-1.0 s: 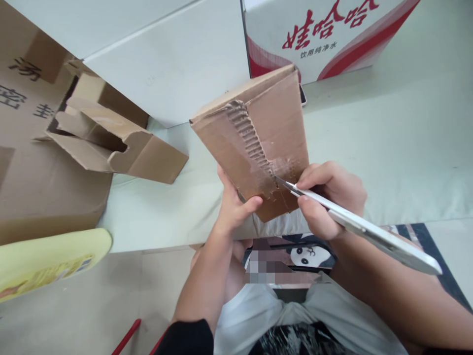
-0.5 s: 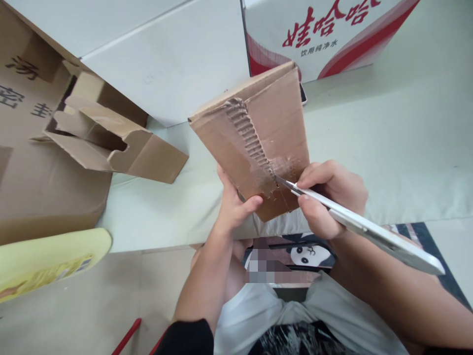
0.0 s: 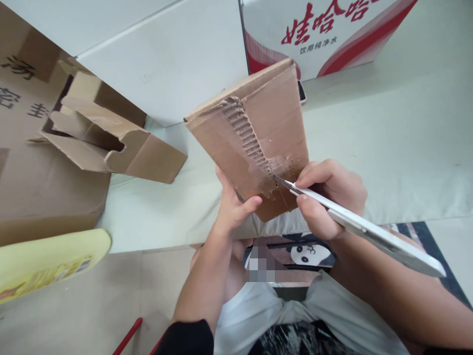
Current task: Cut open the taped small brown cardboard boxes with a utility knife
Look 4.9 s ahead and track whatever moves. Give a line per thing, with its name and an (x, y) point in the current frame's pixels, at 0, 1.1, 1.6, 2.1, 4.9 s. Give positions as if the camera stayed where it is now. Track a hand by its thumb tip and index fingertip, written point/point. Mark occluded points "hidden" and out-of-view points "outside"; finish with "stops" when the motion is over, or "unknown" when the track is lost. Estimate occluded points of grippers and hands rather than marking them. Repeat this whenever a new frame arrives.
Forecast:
white utility knife: (360, 226) (354, 227) (354, 227) (341, 224) (326, 234)
right hand: (294, 195)/(300, 197) (295, 197)/(299, 198) (297, 197)/(299, 198) (292, 199)/(294, 201) (290, 194)/(297, 210)

